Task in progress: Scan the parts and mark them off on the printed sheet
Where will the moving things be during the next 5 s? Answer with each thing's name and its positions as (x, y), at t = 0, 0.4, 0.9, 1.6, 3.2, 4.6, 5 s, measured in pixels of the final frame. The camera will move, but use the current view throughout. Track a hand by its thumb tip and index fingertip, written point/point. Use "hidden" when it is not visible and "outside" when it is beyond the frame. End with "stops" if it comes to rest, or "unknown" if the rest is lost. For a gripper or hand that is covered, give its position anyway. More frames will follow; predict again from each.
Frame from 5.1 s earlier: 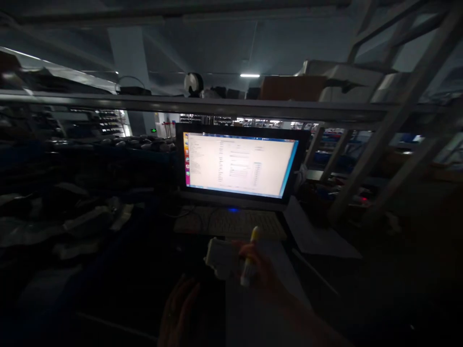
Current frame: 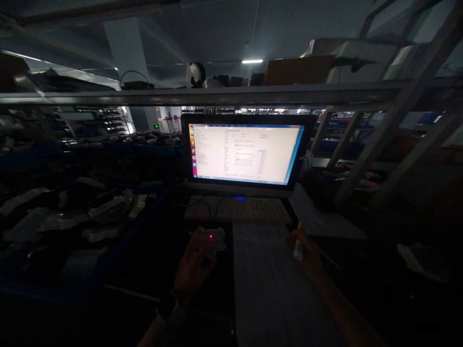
blue data cable: (200, 202) (200, 202) (200, 202) (200, 202) (203, 200) (208, 186) (211, 187)
left hand: (208, 255)/(213, 242) (209, 256)/(213, 243) (209, 255)/(214, 242) (186, 230)/(180, 235) (195, 207)/(193, 207) (200, 235)/(201, 229) (202, 234)/(201, 228)

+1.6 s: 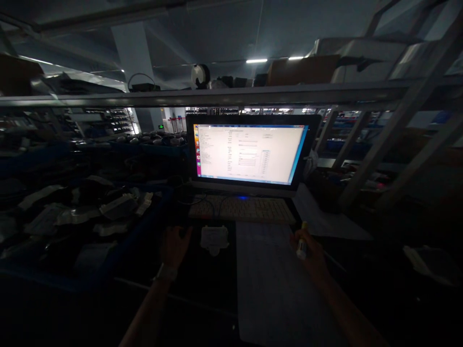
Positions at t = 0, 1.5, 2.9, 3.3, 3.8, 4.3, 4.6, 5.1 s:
yellow highlighter pen: (302, 241) (305, 242) (307, 241) (311, 242) (401, 270) (393, 271) stops
blue data cable: (205, 201) (208, 199) (213, 185) (215, 187) (215, 193) (217, 196) stops
left hand: (191, 228)/(185, 233) (199, 206)/(197, 206) (205, 233)/(205, 227) (206, 232)/(205, 227) (205, 238)/(203, 229) stops
right hand: (289, 238)/(296, 243) (291, 237)/(298, 243) (292, 236)/(299, 242) (295, 235)/(301, 242) (375, 264)/(376, 254) (368, 271)/(367, 259) stops

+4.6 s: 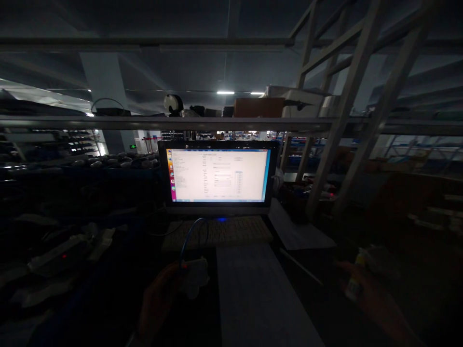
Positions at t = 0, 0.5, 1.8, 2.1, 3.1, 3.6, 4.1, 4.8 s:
blue data cable: (192, 225) (193, 225) (195, 223) (191, 212) (188, 210) (187, 210) (190, 215) (192, 223)
left hand: (180, 277)/(182, 266) (180, 277)/(181, 266) (180, 275)/(183, 267) (182, 269)/(182, 261) (183, 266)/(182, 259) (183, 266)/(183, 258) (182, 272)/(182, 264) (180, 276)/(182, 267)

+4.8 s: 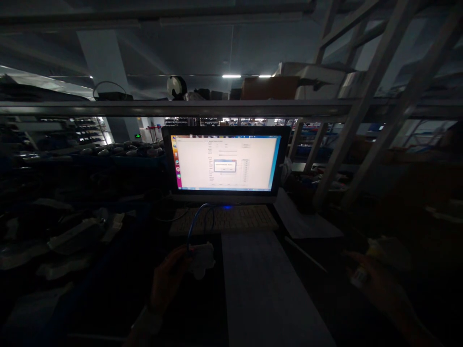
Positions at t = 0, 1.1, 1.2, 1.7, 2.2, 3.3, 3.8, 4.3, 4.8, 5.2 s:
yellow highlighter pen: (364, 266) (362, 264) (362, 265) (363, 265) (363, 265) (362, 265) (369, 266) (366, 263) (298, 244) (297, 245)
blue data cable: (198, 210) (198, 211) (198, 211) (199, 212) (199, 211) (199, 212) (156, 201) (156, 207) stops
left hand: (187, 259)/(189, 251) (188, 258)/(189, 251) (188, 259)/(189, 251) (188, 259)/(189, 252) (188, 259)/(188, 251) (187, 259)/(189, 252) (176, 246)/(171, 240) (175, 245)/(167, 242) stops
right hand: (347, 269)/(345, 255) (346, 267)/(343, 254) (346, 266)/(343, 254) (346, 266)/(343, 253) (347, 266)/(342, 254) (346, 266)/(343, 254) (348, 265)/(349, 252) (341, 254)/(345, 246) (292, 234)/(283, 241) (293, 236)/(283, 244)

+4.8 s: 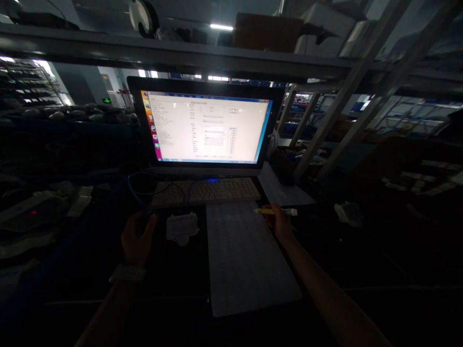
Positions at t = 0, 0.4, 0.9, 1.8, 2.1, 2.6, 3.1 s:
yellow highlighter pen: (276, 211) (276, 212) (270, 210) (263, 213) (263, 213) (262, 213) (254, 199)
right hand: (272, 203)/(263, 209) (273, 204)/(263, 211) (262, 208)/(267, 209) (255, 211)/(253, 211) (255, 211)/(254, 212) (254, 211)/(254, 211) (244, 197)/(246, 200)

